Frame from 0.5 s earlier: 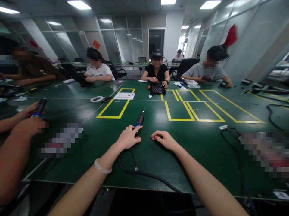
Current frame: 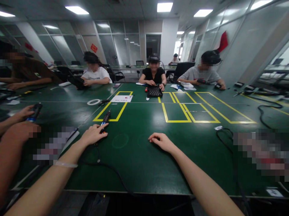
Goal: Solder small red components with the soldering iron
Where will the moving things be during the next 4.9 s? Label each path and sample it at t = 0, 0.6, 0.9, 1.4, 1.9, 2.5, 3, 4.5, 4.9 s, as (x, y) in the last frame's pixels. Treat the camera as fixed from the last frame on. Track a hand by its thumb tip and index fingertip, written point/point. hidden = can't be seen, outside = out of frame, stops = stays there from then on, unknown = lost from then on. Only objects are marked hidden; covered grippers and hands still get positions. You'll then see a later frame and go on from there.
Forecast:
left hand: (108, 133)/(108, 124) (107, 129)/(102, 131) (136, 127)/(137, 127) (152, 128)/(155, 127) (152, 131)/(154, 131) (152, 133)/(152, 131) (152, 133)/(152, 132) (106, 121)/(99, 121) (107, 126)/(103, 128)
right hand: (153, 139)/(149, 140) (153, 139)/(149, 140) (152, 139)/(149, 138) (152, 137)/(151, 132) (155, 130)/(155, 133) (153, 134)/(154, 132) (154, 132)/(154, 133) (151, 136)/(152, 134) (151, 137)/(151, 135)

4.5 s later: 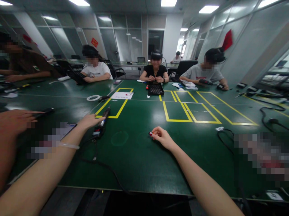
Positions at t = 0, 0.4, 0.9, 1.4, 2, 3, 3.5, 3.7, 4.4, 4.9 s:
black and blue corded tool: (103, 121) (104, 121) (135, 125) (148, 126) (149, 127) (146, 126) (111, 124) (99, 122) (101, 122) (101, 122)
left hand: (106, 117)/(98, 118) (106, 122)/(102, 125) (136, 126)/(133, 127) (149, 128)/(147, 120) (149, 128)/(148, 121) (146, 141)/(148, 127) (113, 134)/(113, 123) (103, 132)/(102, 122) (109, 123)/(108, 124) (153, 130)/(155, 129)
right hand: (151, 135)/(153, 133) (151, 136)/(152, 133) (153, 138)/(153, 135) (153, 141)/(153, 138) (150, 141)/(150, 139) (155, 138)/(151, 134) (154, 138)/(150, 136) (153, 138)/(150, 137) (153, 138)/(150, 137) (153, 136)/(152, 132)

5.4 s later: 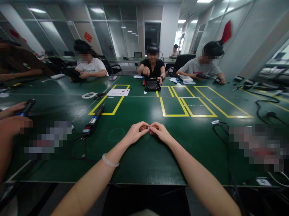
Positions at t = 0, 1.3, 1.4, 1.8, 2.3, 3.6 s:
black and blue corded tool: (94, 119) (94, 119) (94, 119) (95, 119) (105, 122) (139, 125)
small red component: (149, 128) (148, 128) (148, 128) (147, 129) (147, 130) (144, 135)
left hand: (149, 130)/(150, 127) (146, 130)/(148, 126) (141, 125)/(143, 121) (100, 116)/(95, 113) (108, 122)/(106, 115) (143, 125)/(143, 119)
right hand: (150, 127)/(151, 129) (149, 128)/(151, 127) (149, 128)/(150, 126) (149, 131)/(149, 129) (149, 132)/(148, 129) (146, 137)/(146, 136)

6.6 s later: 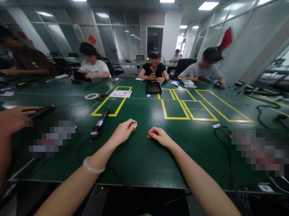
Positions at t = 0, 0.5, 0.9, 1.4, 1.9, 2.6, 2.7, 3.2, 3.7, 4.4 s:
left hand: (136, 125)/(137, 125) (148, 127)/(150, 125) (151, 133)/(152, 130) (150, 133)/(150, 130) (150, 133)/(150, 129) (148, 130)/(149, 131) (148, 129)/(148, 133) (146, 126)/(148, 134) (148, 129)/(148, 136) (105, 118)/(96, 123)

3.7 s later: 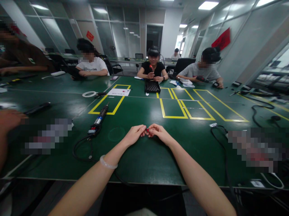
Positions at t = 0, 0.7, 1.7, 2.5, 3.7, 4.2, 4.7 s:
black and blue corded tool: (98, 121) (100, 119) (141, 125) (140, 125) (108, 119) (99, 118) (98, 117)
left hand: (146, 127)/(146, 134) (103, 116)/(95, 121) (144, 124)/(137, 129) (145, 129)/(143, 121) (112, 129)/(112, 118) (102, 127)/(95, 119) (99, 123)/(96, 123)
right hand: (149, 130)/(149, 130) (150, 133)/(150, 132) (148, 137)/(147, 135) stops

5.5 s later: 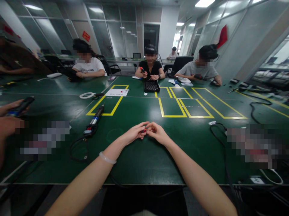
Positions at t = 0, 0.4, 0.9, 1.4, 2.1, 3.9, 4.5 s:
black and blue corded tool: (94, 120) (94, 120) (94, 120) (94, 120) (94, 120) (102, 120) (139, 124)
left hand: (147, 127)/(150, 123) (147, 129)/(151, 126) (145, 125)/(149, 125) (146, 129)/(147, 127) (147, 130)/(147, 129) (108, 118)/(100, 122) (143, 123)/(136, 126)
right hand: (147, 132)/(146, 129) (145, 135)/(145, 133) (147, 129)/(148, 131) (148, 129)/(148, 125) (148, 126)/(149, 131) (147, 131)/(148, 129) (145, 134)/(146, 132)

